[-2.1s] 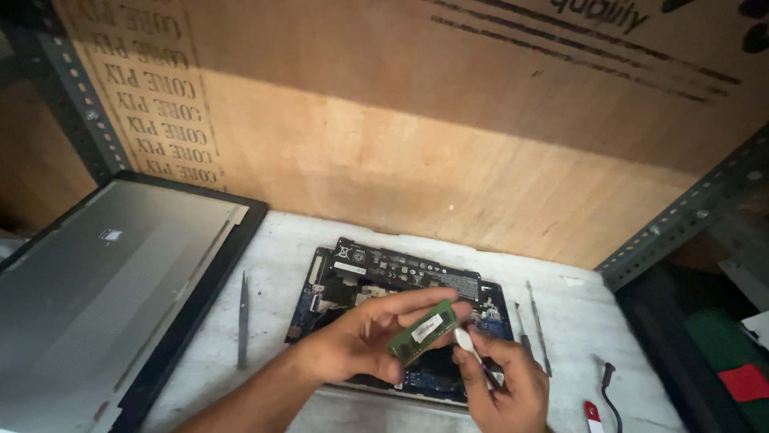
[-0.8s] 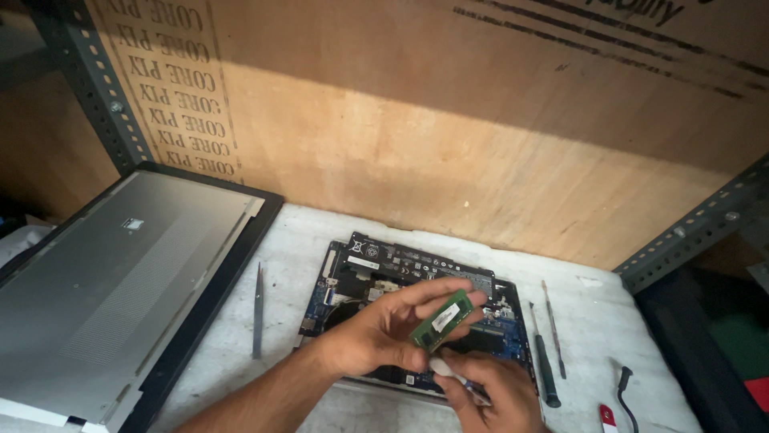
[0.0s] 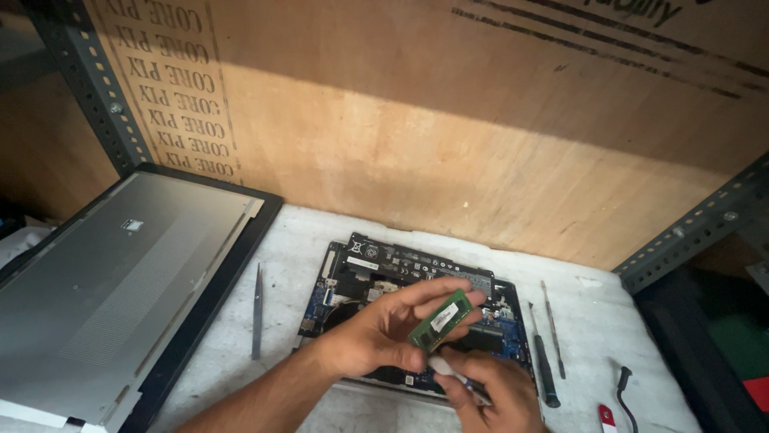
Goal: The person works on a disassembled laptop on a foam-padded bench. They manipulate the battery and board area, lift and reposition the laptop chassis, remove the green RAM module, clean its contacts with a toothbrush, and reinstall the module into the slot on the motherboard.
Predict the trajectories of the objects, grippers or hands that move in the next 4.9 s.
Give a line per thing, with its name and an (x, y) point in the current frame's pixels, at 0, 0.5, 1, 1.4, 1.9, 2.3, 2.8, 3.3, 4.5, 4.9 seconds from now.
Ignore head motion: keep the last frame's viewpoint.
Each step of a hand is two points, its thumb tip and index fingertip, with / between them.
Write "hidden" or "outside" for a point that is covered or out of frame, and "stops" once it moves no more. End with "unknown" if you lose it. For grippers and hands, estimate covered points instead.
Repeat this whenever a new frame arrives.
white and blue toothbrush: (481, 398) (481, 397) (482, 394) (504, 379) (503, 377) (489, 404) (515, 381) (493, 396) (486, 384) (493, 377)
right hand: (441, 378)/(454, 355) (442, 379)/(452, 358) (440, 372)/(453, 352) (471, 351)/(478, 334) (471, 352)/(477, 335) (453, 385)/(461, 362) (487, 346)/(499, 325) (453, 362)/(465, 346) (454, 361)/(463, 344) (460, 355)/(467, 336)

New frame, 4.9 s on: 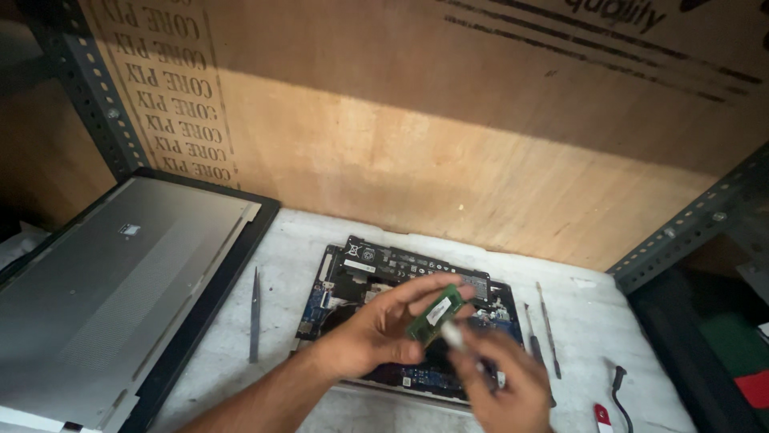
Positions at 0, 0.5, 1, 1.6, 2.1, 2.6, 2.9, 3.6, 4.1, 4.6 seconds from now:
green RAM module: (436, 315) (438, 316) (472, 329) (450, 345) (442, 321) (439, 314) (436, 309) (435, 303) (439, 329) (442, 343)
white and blue toothbrush: (489, 376) (499, 375) (508, 378) (488, 393) (488, 380) (480, 391) (475, 401) (476, 410) (601, 337) (598, 362)
left hand: (418, 354)/(457, 278) (417, 351)/(459, 282) (453, 371)/(463, 307) (450, 405)/(477, 304) (442, 378)/(457, 277) (434, 372)/(447, 267) (430, 366)/(445, 264) (430, 352)/(439, 257) (449, 368)/(438, 267) (450, 392)/(459, 285)
right hand: (457, 355)/(463, 336) (468, 349)/(477, 327) (485, 345)/(499, 323) (475, 336)/(465, 328) (482, 336)/(474, 315) (470, 357)/(461, 345) (459, 371)/(447, 351) (444, 399)/(437, 376) (578, 314)/(573, 296) (469, 350)/(466, 335)

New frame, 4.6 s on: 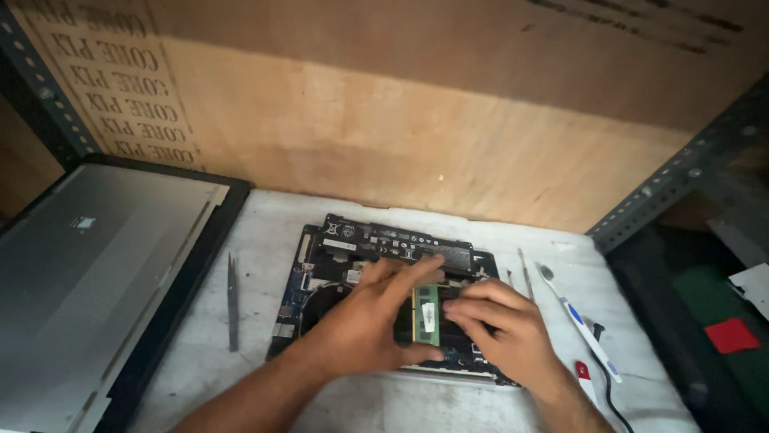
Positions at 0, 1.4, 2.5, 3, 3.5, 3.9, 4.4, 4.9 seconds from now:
green RAM module: (425, 316) (453, 298) (462, 307) stops
left hand: (436, 364)/(440, 258) (414, 318)/(411, 276) (409, 310)/(399, 269) (411, 313)/(398, 270) (423, 326)/(420, 287) (439, 351)/(441, 309) (440, 354)/(441, 312) (444, 363)/(440, 319)
right hand: (453, 320)/(449, 307) (479, 304)/(479, 297) (468, 321)/(462, 311) (467, 322)/(462, 311) (466, 319)/(461, 308) (472, 318)/(464, 306) (481, 317)/(481, 308) (478, 329)/(476, 319)

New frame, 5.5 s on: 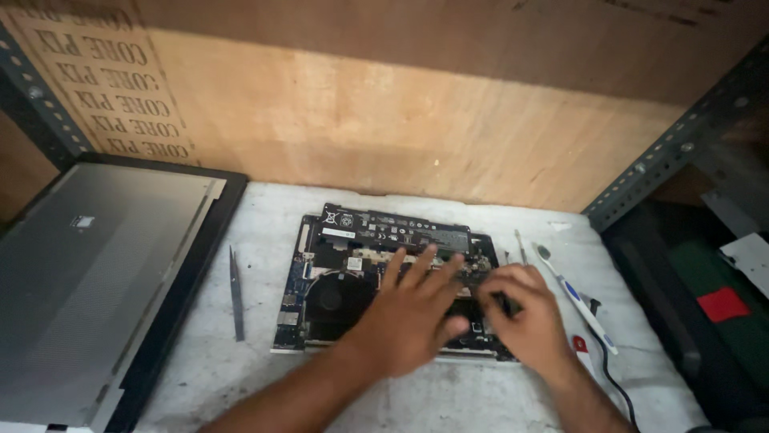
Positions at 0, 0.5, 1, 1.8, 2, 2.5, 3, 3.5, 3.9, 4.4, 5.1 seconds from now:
left hand: (466, 322)/(459, 280) (359, 211)/(338, 179) (323, 214)/(323, 203) (316, 202)/(318, 193) (317, 208)/(319, 205) (318, 209)/(321, 205) (319, 207)/(321, 203) (318, 209)/(320, 205) (317, 211)/(321, 207) (351, 231)/(356, 221) (402, 275)/(410, 267)
right hand: (485, 297)/(485, 290) (503, 208)/(499, 205) (454, 261)/(457, 222) (455, 258)/(457, 207) (453, 262)/(454, 215) (452, 266)/(451, 224) (452, 266)/(451, 225) (451, 267)/(449, 226) (450, 268)/(448, 228) (451, 271)/(450, 237) (433, 275)/(429, 263)

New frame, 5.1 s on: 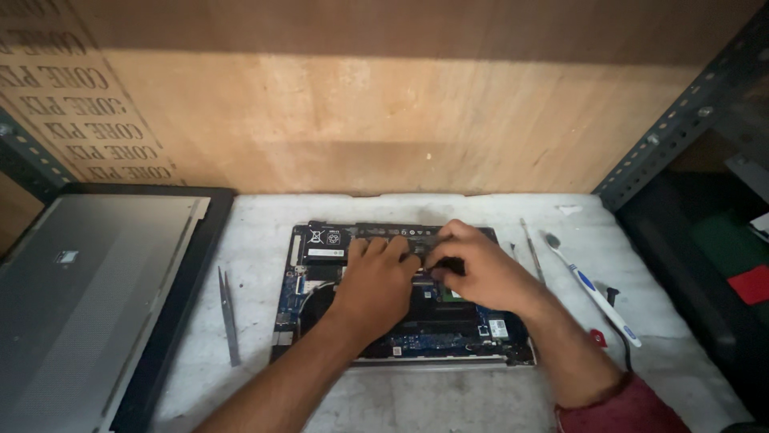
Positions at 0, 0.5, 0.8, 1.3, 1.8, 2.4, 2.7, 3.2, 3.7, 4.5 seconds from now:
left hand: (404, 281)/(412, 271) (408, 276)/(410, 263) (410, 278)/(410, 265) (401, 278)/(409, 265) (400, 279)/(409, 265) (405, 274)/(412, 263) (413, 266)/(425, 245) (410, 269)/(411, 260) stops

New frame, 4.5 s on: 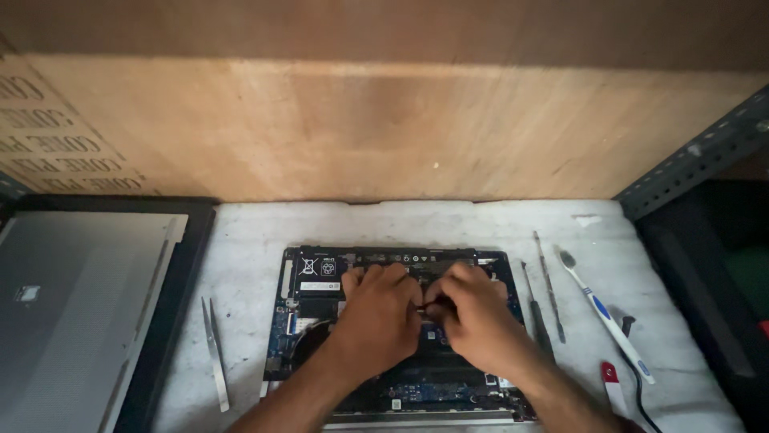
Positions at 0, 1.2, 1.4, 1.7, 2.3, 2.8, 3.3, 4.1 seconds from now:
left hand: (411, 316)/(414, 309) (414, 317)/(412, 310) (409, 313)/(413, 305) (408, 324)/(412, 309) (327, 284)/(321, 241) (320, 311)/(331, 249) (319, 255)/(325, 244) (319, 257)/(326, 254)
right hand: (436, 310)/(433, 302) (436, 313)/(432, 304) (436, 311)/(431, 302) (446, 326)/(436, 305) (488, 270)/(477, 250) (476, 277)/(472, 252) (477, 263)/(474, 246) (477, 271)/(474, 255)

